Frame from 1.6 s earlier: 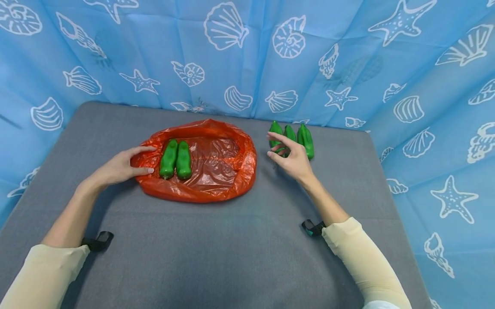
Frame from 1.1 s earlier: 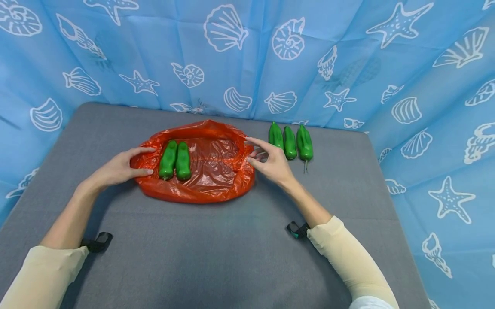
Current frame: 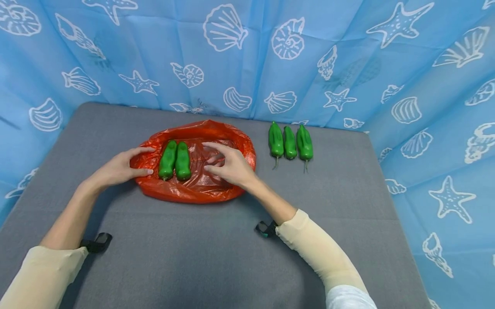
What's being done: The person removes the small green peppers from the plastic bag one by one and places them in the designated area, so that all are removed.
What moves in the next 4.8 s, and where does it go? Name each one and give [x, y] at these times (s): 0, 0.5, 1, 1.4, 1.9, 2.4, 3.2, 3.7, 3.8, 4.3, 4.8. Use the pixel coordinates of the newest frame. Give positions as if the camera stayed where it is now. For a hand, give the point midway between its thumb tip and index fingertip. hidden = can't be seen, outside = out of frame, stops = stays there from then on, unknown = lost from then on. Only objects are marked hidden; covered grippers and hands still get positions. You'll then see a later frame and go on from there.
green pepper: [183, 161] [183, 161] [183, 161] [183, 161] [183, 161] [182, 160] [184, 161] [188, 158] [189, 157] [195, 156] [206, 154]
right hand: [208, 156] [199, 158] [191, 160] [188, 159] [184, 159] [182, 160] [187, 162] [191, 160] [192, 159] [198, 158] [209, 156]

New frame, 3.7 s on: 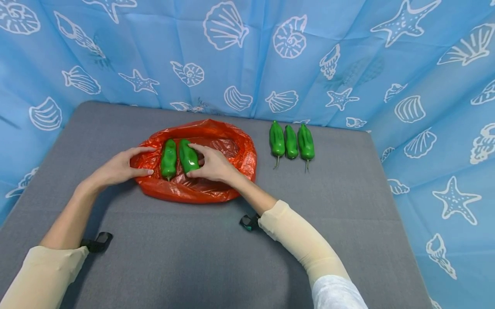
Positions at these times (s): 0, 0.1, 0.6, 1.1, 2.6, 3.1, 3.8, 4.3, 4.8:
green pepper: [189, 158] [189, 157] [196, 156] [206, 154] [237, 158] [255, 164] [275, 171] [285, 178] [286, 178]
right hand: [192, 159] [193, 159] [198, 158] [209, 156] [243, 157] [260, 162] [279, 170] [289, 173] [292, 174]

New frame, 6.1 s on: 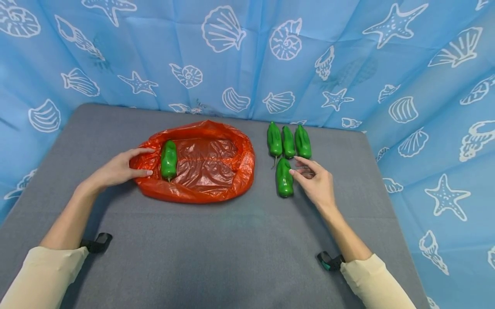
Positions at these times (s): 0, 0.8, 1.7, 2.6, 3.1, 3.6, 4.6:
right hand: [297, 165] [268, 154] [233, 149] [202, 151] [191, 153] [183, 151] [169, 154]

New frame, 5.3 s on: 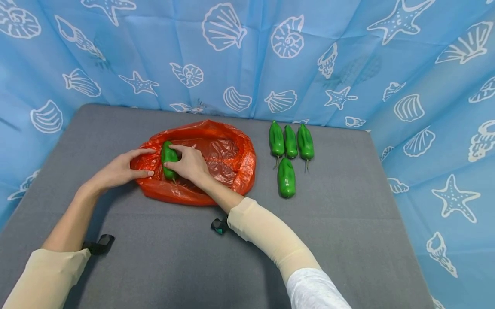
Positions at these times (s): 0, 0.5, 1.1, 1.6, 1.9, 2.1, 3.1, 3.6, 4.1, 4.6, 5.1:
green pepper with stem: [169, 160] [172, 159] [177, 155] [185, 156] [189, 157] [195, 155] [222, 150] [238, 144] [255, 145] [271, 150] [287, 155]
right hand: [171, 154] [174, 153] [180, 149] [186, 150] [192, 151] [198, 150] [226, 145] [244, 138] [261, 140] [277, 144] [294, 149]

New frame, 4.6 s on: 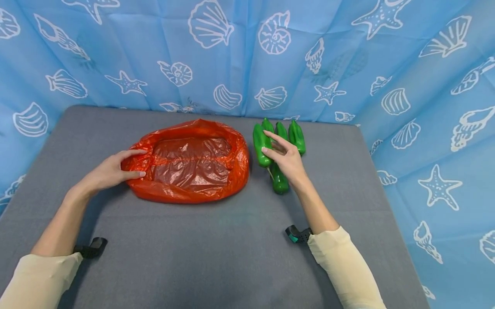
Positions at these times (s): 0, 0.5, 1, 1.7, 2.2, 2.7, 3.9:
green pepper with stem: [262, 146] [278, 151] [292, 159] [298, 168] [296, 171] stops
right hand: [268, 140] [285, 145] [298, 154] [304, 165] [302, 167] [299, 167] [309, 164]

